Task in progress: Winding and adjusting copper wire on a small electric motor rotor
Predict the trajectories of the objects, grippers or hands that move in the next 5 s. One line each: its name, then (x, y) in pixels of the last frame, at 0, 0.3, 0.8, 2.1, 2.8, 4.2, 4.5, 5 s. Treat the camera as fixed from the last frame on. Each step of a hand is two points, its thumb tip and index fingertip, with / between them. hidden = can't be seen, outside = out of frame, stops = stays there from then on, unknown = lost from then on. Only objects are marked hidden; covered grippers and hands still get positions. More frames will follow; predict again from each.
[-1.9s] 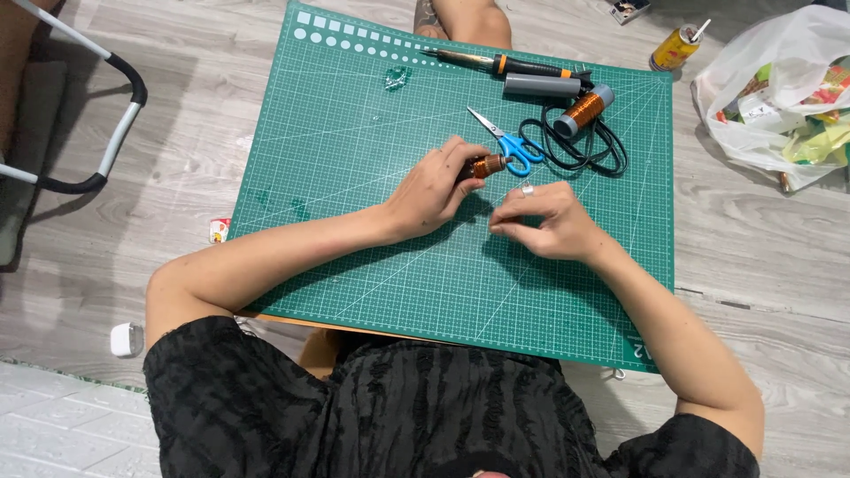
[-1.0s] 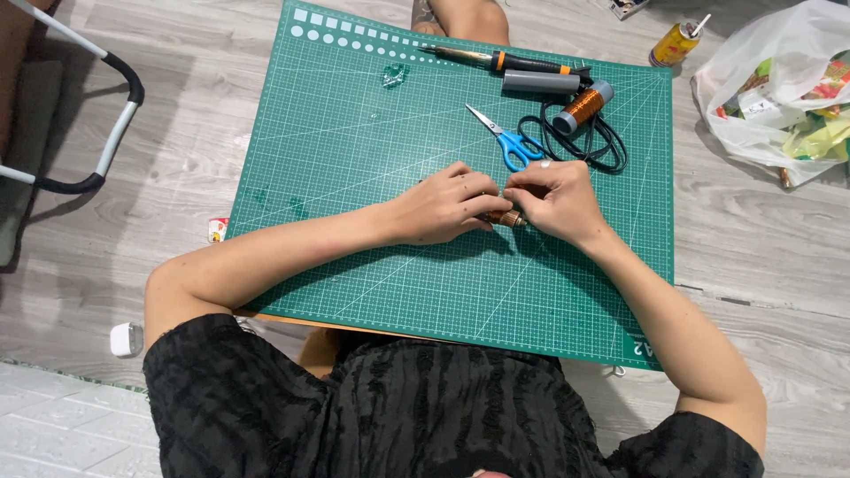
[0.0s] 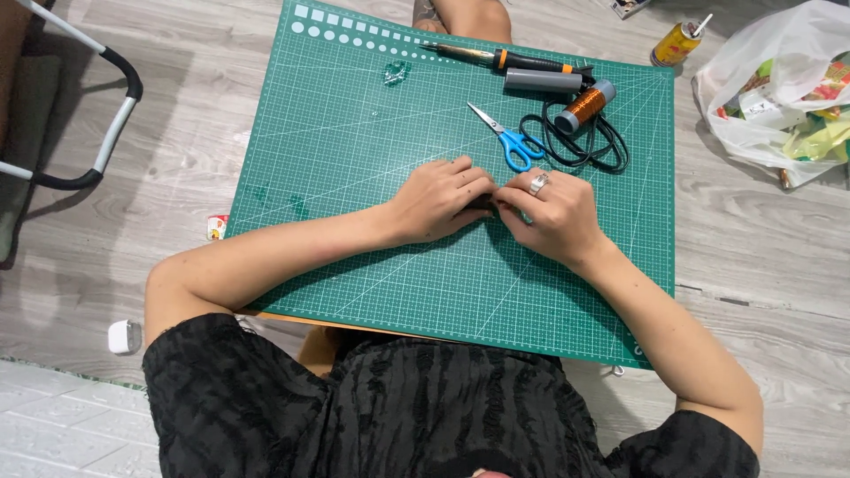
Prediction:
left hand: (493, 209)/(492, 191) (494, 206)/(488, 189) (485, 196)/(487, 188) (495, 189)/(484, 190) (489, 184)/(483, 190) stops
right hand: (503, 195)/(504, 199) (504, 191)/(497, 190) (502, 192)/(496, 188) (529, 171)/(528, 159) (557, 145)/(551, 138) (519, 183)/(497, 152) (507, 188)/(495, 164) (502, 185)/(501, 170)

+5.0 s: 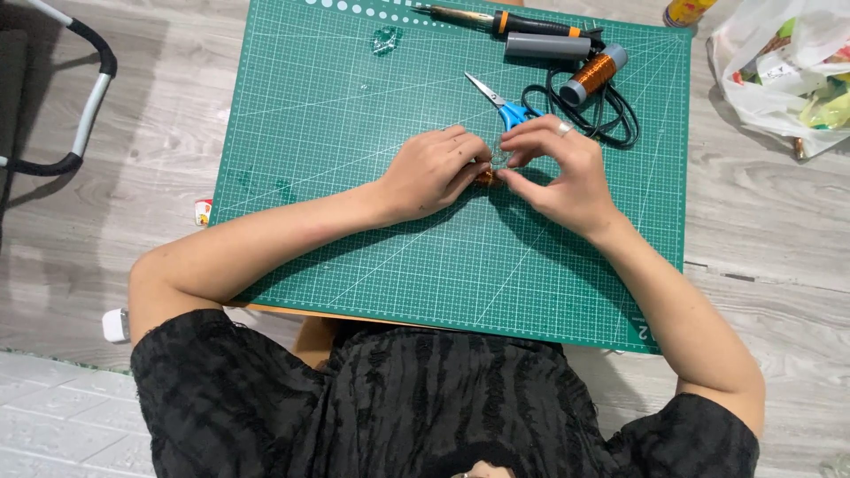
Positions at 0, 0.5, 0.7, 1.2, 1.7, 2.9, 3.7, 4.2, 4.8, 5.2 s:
left hand: (487, 160)/(481, 162) (489, 168)/(482, 168) (491, 178)/(483, 170) (488, 165)/(480, 166) stops
right hand: (503, 165)/(502, 148) (501, 170)/(500, 160) (497, 172)/(501, 160) (505, 163)/(505, 161) (530, 143)/(523, 144) (505, 161)/(510, 119) (483, 164)/(491, 158) (499, 153)/(516, 160) (507, 156)/(500, 163) (513, 156)/(508, 162)

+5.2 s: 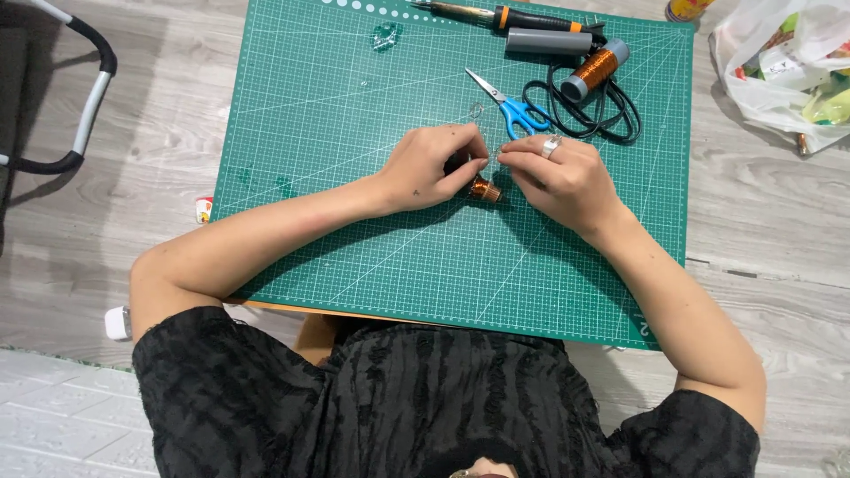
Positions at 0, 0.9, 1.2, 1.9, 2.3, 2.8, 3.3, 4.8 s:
right hand: (511, 154)/(506, 161) (503, 160)/(508, 153) (498, 160)/(493, 152) (517, 142)/(515, 145) (517, 140)/(517, 134) (500, 158)/(500, 159) (504, 165)/(503, 160) (500, 161)/(506, 120)

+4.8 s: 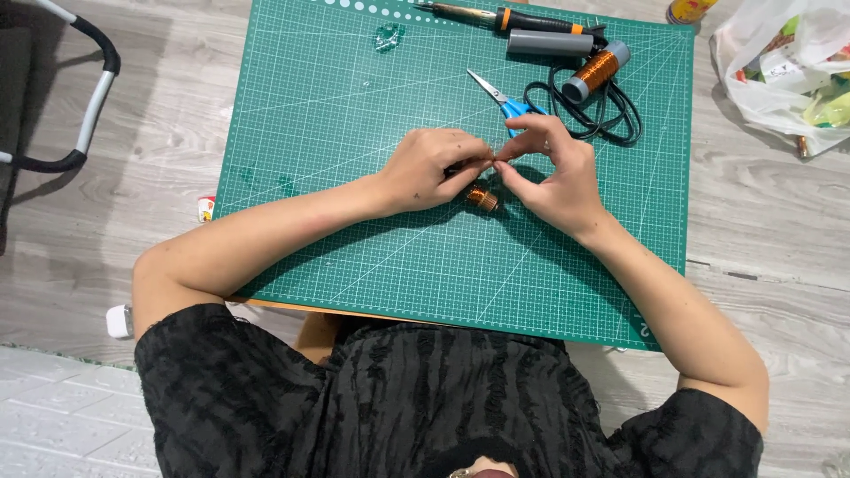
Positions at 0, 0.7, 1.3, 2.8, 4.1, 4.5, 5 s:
small motor rotor with copper windings: (475, 195) (474, 193) (472, 193) (471, 163) (464, 155) (467, 157) (454, 129)
left hand: (485, 159)/(483, 163) (487, 168)/(482, 172) (483, 160)/(486, 163) (494, 178)/(489, 155) (477, 164)/(478, 142) (485, 167)/(483, 142) (486, 147)/(470, 110)
right hand: (501, 160)/(507, 119) (509, 163)/(518, 100) (492, 168)/(499, 123) (530, 141)/(524, 143) (497, 165)/(490, 162) (519, 141)/(503, 134) (523, 181)/(494, 173)

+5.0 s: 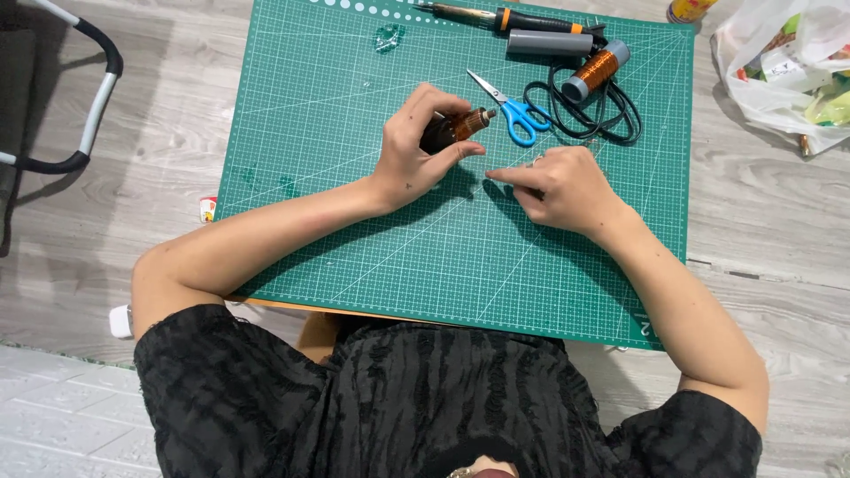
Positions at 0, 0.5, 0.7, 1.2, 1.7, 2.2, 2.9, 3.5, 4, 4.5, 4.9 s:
small motor rotor with copper windings: (454, 129) (458, 151) (472, 192) (477, 202) (480, 181) (485, 161) (497, 178) (496, 187) (493, 186) (490, 186) (508, 178)
left hand: (486, 147)/(470, 110) (491, 169)/(481, 138) (491, 207)/(490, 186) (499, 214)/(487, 196) (487, 189)/(491, 166) (487, 169)/(494, 157) (498, 188)/(506, 176) (496, 193)/(500, 182) (498, 192)/(496, 179) (498, 192)/(497, 175) (504, 200)/(499, 202)
right hand: (524, 181)/(495, 173) (527, 166)/(506, 169) (532, 154)/(510, 157) (521, 144)/(518, 143) (517, 160)/(521, 159) (507, 166)/(509, 167) (512, 164)/(509, 162) (508, 163)/(520, 164) (507, 169)/(514, 166) (506, 173)/(512, 168) (505, 184)/(513, 164)

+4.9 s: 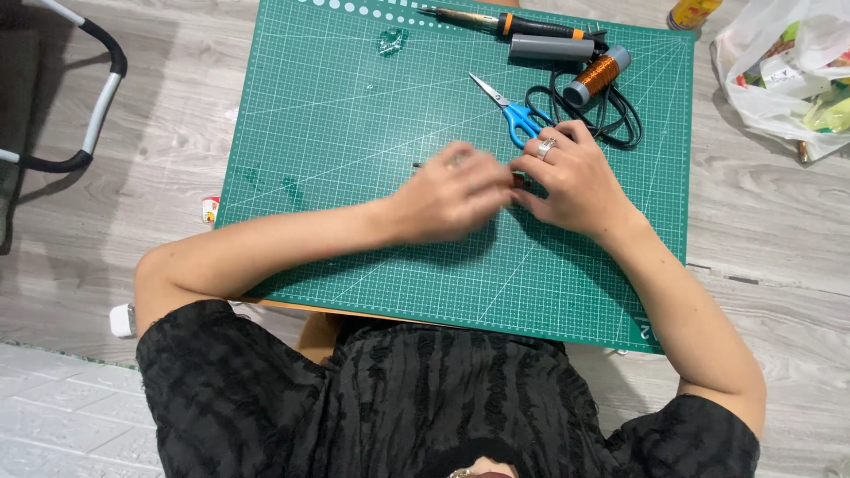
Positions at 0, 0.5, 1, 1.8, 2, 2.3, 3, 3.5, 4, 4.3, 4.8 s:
small motor rotor with copper windings: (510, 179) (478, 176) (478, 177) (477, 173) (504, 177) (488, 173) (485, 165) (484, 163) (470, 136) (476, 133) (474, 125)
left hand: (506, 201)/(502, 202) (430, 437)/(429, 434) (426, 444)/(426, 434) (442, 404)/(433, 401) (489, 217)/(497, 208) (492, 182)/(489, 155) (488, 172)/(488, 149) (485, 169)/(479, 152) (475, 141)/(484, 117) (470, 127)/(493, 108) (478, 126)/(495, 126)
right hand: (507, 185)/(515, 165) (506, 189)/(514, 167) (507, 190)/(512, 167) (497, 186)/(511, 168) (501, 185)/(508, 164) (499, 177)/(501, 159) (499, 165)/(494, 153) (499, 169)/(496, 168) (507, 162)/(494, 155) (505, 160)/(493, 154) (502, 160)/(499, 138)

